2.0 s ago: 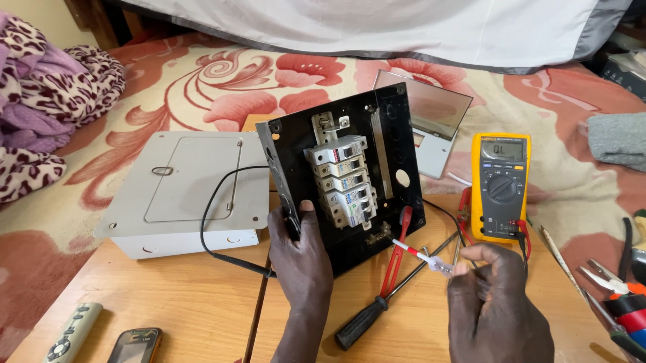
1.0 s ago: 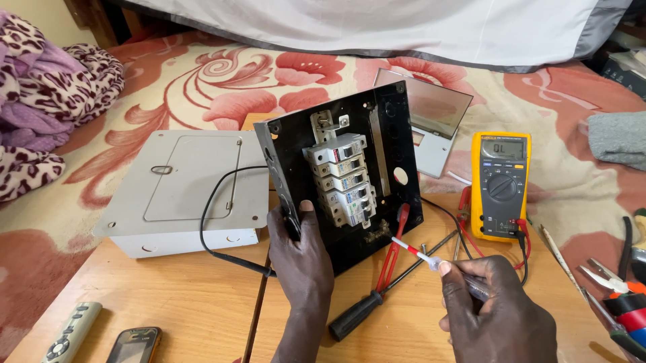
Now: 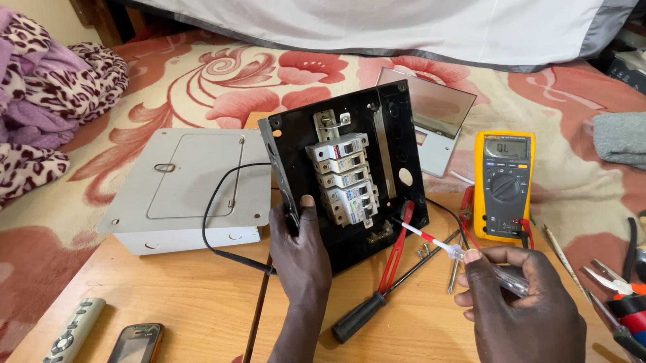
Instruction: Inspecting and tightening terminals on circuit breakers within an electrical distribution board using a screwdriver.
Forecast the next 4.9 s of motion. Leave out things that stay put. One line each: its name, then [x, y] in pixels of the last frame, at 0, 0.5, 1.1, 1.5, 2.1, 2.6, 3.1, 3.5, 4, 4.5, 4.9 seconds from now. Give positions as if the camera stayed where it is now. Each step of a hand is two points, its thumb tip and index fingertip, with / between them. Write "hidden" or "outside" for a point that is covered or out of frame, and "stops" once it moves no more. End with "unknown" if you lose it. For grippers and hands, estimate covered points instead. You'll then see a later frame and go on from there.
black distribution board with circuit breakers: [346, 177] [347, 179] [349, 179] [349, 179] [349, 178] [349, 178] [354, 180] [353, 179] [350, 179] [328, 169] [340, 175]
clear-handled tester screwdriver: [457, 252] [479, 239] [470, 254] [411, 277] [414, 272] [477, 256] [468, 264] [441, 262] [466, 290] stops
red toothbrush: [397, 249] [397, 249] [397, 249] [402, 236] [402, 256] [460, 258] [472, 241] [437, 279] [435, 265] stops
black-handled screwdriver: [381, 297] [381, 297] [381, 297] [381, 297] [381, 297] [381, 297] [381, 297] [381, 297] [366, 289] [391, 316] [398, 313]
left hand: [305, 197]/[307, 204] [303, 197]/[306, 203] [303, 196]/[305, 200] [302, 196]/[303, 198] [303, 196]/[305, 198] [302, 195]/[305, 200] [304, 196]/[305, 194] [302, 194]/[289, 199] [295, 191]/[288, 200] [273, 189]/[276, 246] [284, 188]/[307, 205]
right hand: [472, 253]/[477, 263] [498, 251]/[499, 240] [445, 250]/[444, 245] [405, 283]/[389, 250] [393, 275]/[407, 269] [459, 260]/[468, 257] [457, 266]/[466, 261] [454, 253]/[461, 241] [374, 298]/[372, 276] [395, 260]/[394, 243] [419, 269]/[387, 255]

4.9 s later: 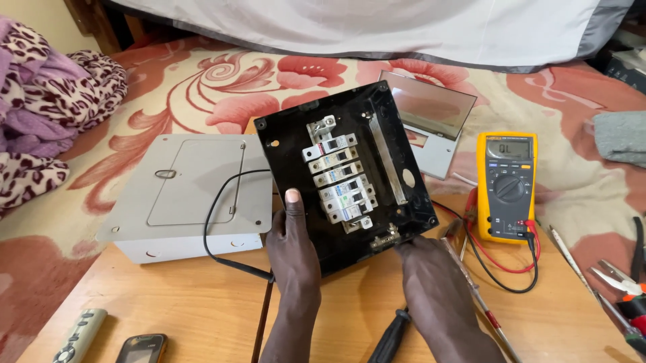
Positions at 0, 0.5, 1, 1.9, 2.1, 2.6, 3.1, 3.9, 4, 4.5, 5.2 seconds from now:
black distribution board with circuit breakers: [344, 177] [336, 175] [349, 182] [352, 184] [353, 183] [352, 181] [351, 181] [350, 183] [352, 183] [356, 184] [365, 191]
black-handled screwdriver: [403, 316] [403, 316] [403, 316] [338, 299] [348, 291] [389, 293] [439, 282] [579, 269] [580, 275] [585, 306] [585, 306]
left hand: [289, 192]/[311, 209] [280, 191]/[284, 248] [296, 193]/[298, 201] [300, 192]/[307, 203] [300, 191]/[302, 201] [299, 190]/[304, 200] [301, 191]/[300, 203] [299, 192]/[305, 206] [299, 193]/[311, 209] [303, 195]/[302, 203] [313, 207]/[299, 199]
right hand: [425, 271]/[392, 258] [413, 252]/[399, 246] [561, 271]/[556, 269] [348, 293]/[342, 262] [352, 261]/[374, 270] [351, 276]/[380, 309] [418, 270]/[443, 252] [591, 289]/[589, 289] [581, 292]/[584, 282] [507, 249]/[499, 230] [447, 246]/[450, 232]

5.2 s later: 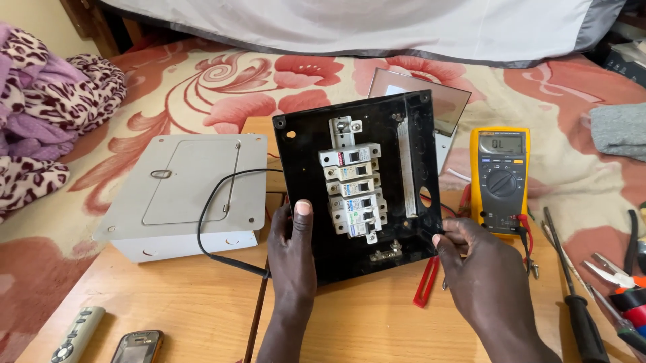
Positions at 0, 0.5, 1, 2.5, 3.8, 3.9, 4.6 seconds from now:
left hand: [303, 204]/[292, 197] [287, 201]/[291, 197] [289, 201]/[310, 227] [288, 188]/[298, 199] [287, 189]/[308, 206] [288, 192]/[310, 216] [290, 197]/[307, 228]
right hand: [438, 241]/[442, 228] [442, 242]/[442, 236] [395, 240]/[407, 243] [401, 234]/[392, 236] [395, 243]/[389, 242] [395, 243]/[386, 244] [379, 257]/[382, 261]

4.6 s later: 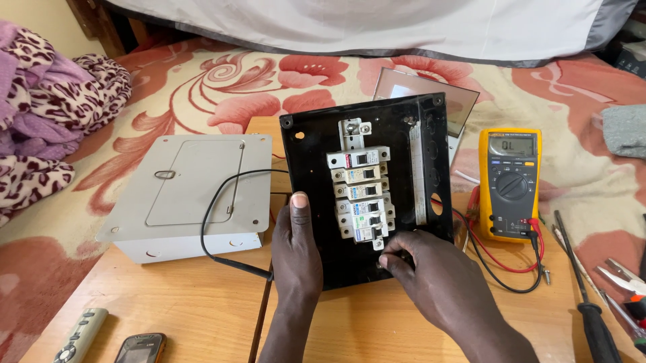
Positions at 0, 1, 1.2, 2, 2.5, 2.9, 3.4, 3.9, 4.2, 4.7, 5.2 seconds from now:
left hand: [295, 197]/[312, 228] [287, 200]/[292, 193] [283, 202]/[286, 196] [281, 200]/[286, 195] [288, 208]/[307, 190] [282, 204]/[301, 222] [284, 203]/[308, 216] [288, 199]/[292, 197] [287, 200]/[292, 196] [288, 198]/[294, 195] [303, 198]/[317, 224]

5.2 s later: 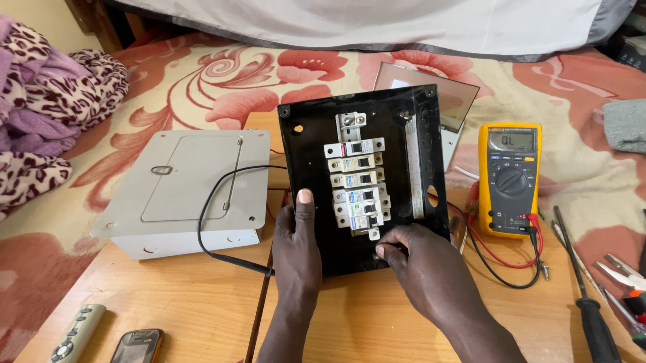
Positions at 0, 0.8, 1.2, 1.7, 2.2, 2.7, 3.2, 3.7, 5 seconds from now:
red toothbrush: hidden hidden [432, 280] [432, 280] [432, 280] [432, 280] [447, 269] [483, 242] [431, 265]
left hand: [302, 193]/[316, 220] [307, 190]/[314, 201] [305, 193]/[317, 212] [300, 202]/[312, 225] [295, 196]/[308, 229] [296, 195]/[314, 222] [297, 195]/[317, 204] [299, 196]/[312, 198] [294, 198]/[299, 193]
right hand: [383, 248]/[382, 258] [382, 248]/[381, 256] [423, 212]/[428, 212] [437, 228]/[442, 237] [469, 242]/[459, 256] [483, 260]/[491, 270] [435, 280]/[453, 275] [479, 253]/[488, 262] [434, 258]/[451, 268]

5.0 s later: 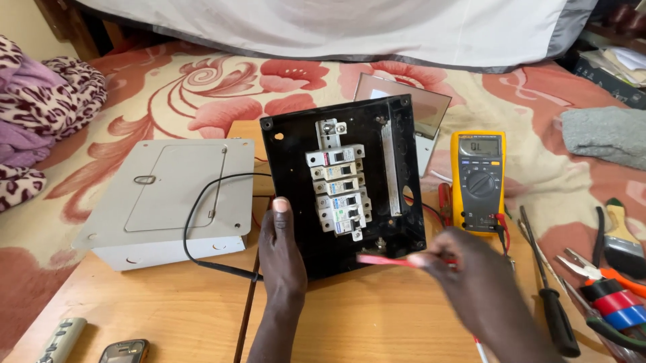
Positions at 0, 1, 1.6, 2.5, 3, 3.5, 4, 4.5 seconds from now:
red toothbrush: [406, 262] [385, 266] [319, 271] [313, 261] [345, 267] [369, 274] [382, 280] [361, 267]
left hand: [277, 203]/[282, 199] [274, 202]/[275, 198] [278, 200]/[290, 198] [277, 200]/[286, 198] [277, 200]/[286, 197] [277, 198]/[284, 195] [279, 202]/[282, 195] [278, 201]/[298, 205]
right hand: [411, 257]/[428, 266] [393, 264]/[383, 263] [335, 290]/[325, 272] [325, 272]/[318, 268] [349, 277]/[335, 269] [381, 275]/[364, 275] [396, 281]/[368, 279] [357, 273]/[345, 262]

